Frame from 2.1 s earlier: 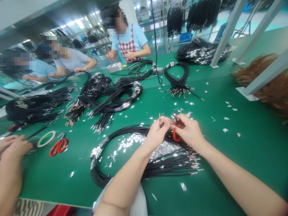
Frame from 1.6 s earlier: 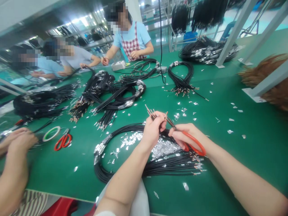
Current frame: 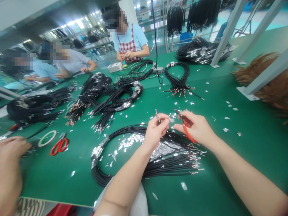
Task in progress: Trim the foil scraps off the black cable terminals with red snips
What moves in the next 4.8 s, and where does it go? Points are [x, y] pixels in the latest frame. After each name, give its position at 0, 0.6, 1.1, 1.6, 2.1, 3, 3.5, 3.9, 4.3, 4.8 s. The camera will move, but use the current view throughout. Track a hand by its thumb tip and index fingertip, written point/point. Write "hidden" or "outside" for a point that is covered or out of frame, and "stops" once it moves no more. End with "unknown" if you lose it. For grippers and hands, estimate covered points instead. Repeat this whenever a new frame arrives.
red-handled snips: [185, 125] [183, 130] [181, 126] [184, 135] [191, 132] [177, 128] [177, 128] [181, 127] [181, 133] [185, 129]
small bunch of black cables: [159, 121] [160, 122] [165, 126] [169, 133] [164, 125] [158, 123] [157, 124] [156, 120] stops
left hand: [171, 119]/[169, 120] [170, 120]/[167, 121] [177, 127]/[175, 129] [177, 135]/[177, 137] [171, 122]/[173, 123] [165, 119]/[166, 122] [166, 119]/[166, 120] [165, 117]/[164, 119] [161, 116]/[161, 118] [164, 117]/[163, 121]
right hand: [173, 124]/[178, 121] [172, 129]/[177, 126] [177, 128]/[176, 131] [186, 135]/[184, 141] [175, 131]/[183, 126] [164, 124]/[176, 122] [164, 124]/[176, 123] [166, 126]/[171, 125] [167, 132]/[170, 138] [170, 126]/[175, 128]

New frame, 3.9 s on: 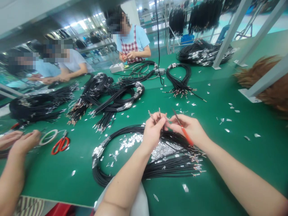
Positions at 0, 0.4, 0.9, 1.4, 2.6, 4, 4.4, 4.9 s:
red-handled snips: [183, 128] [183, 134] [187, 130] [185, 123] [188, 122] [194, 126] [185, 132] [199, 143]
small bunch of black cables: [158, 121] [154, 121] [155, 121] [163, 123] [162, 124] [159, 123] [170, 131] [173, 136]
left hand: [167, 117]/[166, 120] [164, 116]/[163, 119] [166, 118]/[165, 122] [174, 121]/[173, 123] [176, 124]/[174, 129] [173, 121]/[171, 126] [177, 135]/[176, 137] [184, 142]/[182, 145]
right hand: [168, 127]/[173, 125] [168, 133]/[172, 139] [172, 127]/[176, 129] [181, 119]/[180, 119] [177, 119]/[185, 118] [183, 121]/[181, 120] [183, 134]/[184, 139] [190, 143]/[194, 141]

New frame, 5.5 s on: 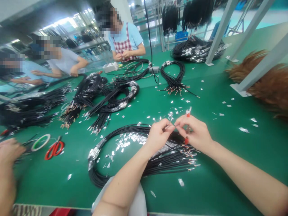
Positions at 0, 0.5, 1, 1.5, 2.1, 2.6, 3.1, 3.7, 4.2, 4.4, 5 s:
red-handled snips: [187, 128] [180, 121] [171, 127] [173, 125] [181, 133] [187, 127] [177, 125] [175, 127] [182, 115] [180, 115] [178, 120]
small bunch of black cables: [166, 128] [157, 122] [151, 122] [152, 121] [147, 120] [150, 120] [164, 124] [162, 124] [162, 122] [161, 122] [158, 120]
left hand: [173, 127]/[170, 131] [165, 118]/[165, 121] [162, 117]/[160, 115] [164, 116]/[165, 120] [159, 115]/[159, 119] [164, 116]/[163, 121] [172, 127]/[172, 126] [169, 128]/[167, 126] [169, 120]/[165, 123] [170, 120]/[165, 124] [168, 119]/[166, 125]
right hand: [179, 127]/[181, 129] [167, 119]/[174, 115] [158, 125]/[170, 121] [162, 122]/[171, 118] [168, 131]/[167, 137] [173, 124]/[173, 127] [168, 123]/[167, 120] [166, 125]/[165, 118] [171, 114]/[176, 108] [169, 116]/[174, 109] [168, 118]/[170, 114]

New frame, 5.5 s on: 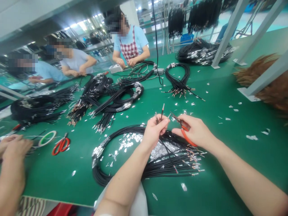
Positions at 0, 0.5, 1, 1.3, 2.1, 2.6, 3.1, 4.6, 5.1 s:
red-handled snips: [184, 130] [183, 131] [182, 127] [182, 132] [193, 129] [172, 125] [178, 128] [186, 141] [196, 121]
small bunch of black cables: [160, 121] [161, 122] [165, 126] [169, 130] [164, 121] [158, 118] [157, 119] [161, 121] [173, 127]
left hand: [169, 119]/[166, 122] [170, 121]/[167, 123] [178, 128]/[172, 130] [177, 135]/[173, 137] [171, 121]/[171, 123] [163, 116]/[161, 116] [166, 117]/[165, 119] [168, 118]/[169, 121] [180, 128]/[182, 127]
right hand: [172, 129]/[177, 124] [170, 131]/[172, 124] [178, 130]/[174, 133] [180, 136]/[180, 141] [177, 127]/[187, 123] [160, 121]/[169, 118] [164, 129]/[172, 124] [174, 127]/[174, 139] [184, 118]/[190, 116]

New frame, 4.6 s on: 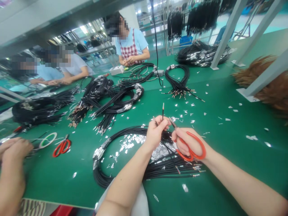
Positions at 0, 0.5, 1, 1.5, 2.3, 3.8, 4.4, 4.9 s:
red-handled snips: [186, 141] [196, 121] [187, 122] [186, 123] [187, 134] [191, 138] [192, 126] [179, 129]
small bunch of black cables: [161, 122] [174, 127] [169, 129] [167, 129] [163, 127] [173, 137] [163, 126] [164, 125]
left hand: [168, 119]/[170, 122] [180, 128]/[182, 127] [179, 126]/[176, 131] [176, 123]/[174, 129] [173, 122]/[171, 126] [182, 141]/[181, 144] [171, 122]/[171, 122] [163, 116]/[163, 117]
right hand: [175, 127]/[175, 140] [184, 118]/[190, 116] [175, 120]/[183, 118] [176, 120]/[183, 118] [174, 134]/[179, 130] [190, 137]/[188, 142] [182, 119]/[186, 119] [166, 128]/[176, 123]

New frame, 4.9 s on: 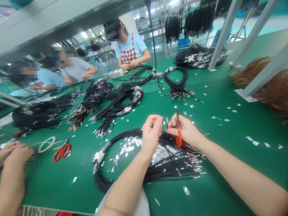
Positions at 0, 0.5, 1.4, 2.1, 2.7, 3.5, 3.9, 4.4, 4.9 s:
red-handled snips: [179, 131] [180, 132] [188, 139] [179, 131] [186, 123] [184, 132] [185, 133] [186, 125] [181, 134]
small bunch of black cables: [164, 127] [163, 127] [158, 128] [169, 131] [167, 130] [161, 128] [161, 129] [162, 129] [168, 134]
left hand: [162, 118]/[163, 119] [168, 122]/[167, 125] [166, 121]/[165, 126] [182, 131]/[179, 132] [175, 127]/[174, 132] [169, 121]/[168, 128] [170, 122]/[168, 128] [171, 124]/[167, 129] [178, 135]/[174, 137]
right hand: [166, 130]/[175, 125] [168, 129]/[177, 125] [174, 129]/[175, 142] [173, 127]/[171, 127] [175, 123]/[181, 120] [173, 132]/[176, 126] [172, 133]/[176, 129] [182, 123]/[175, 124] [182, 135]/[181, 140]

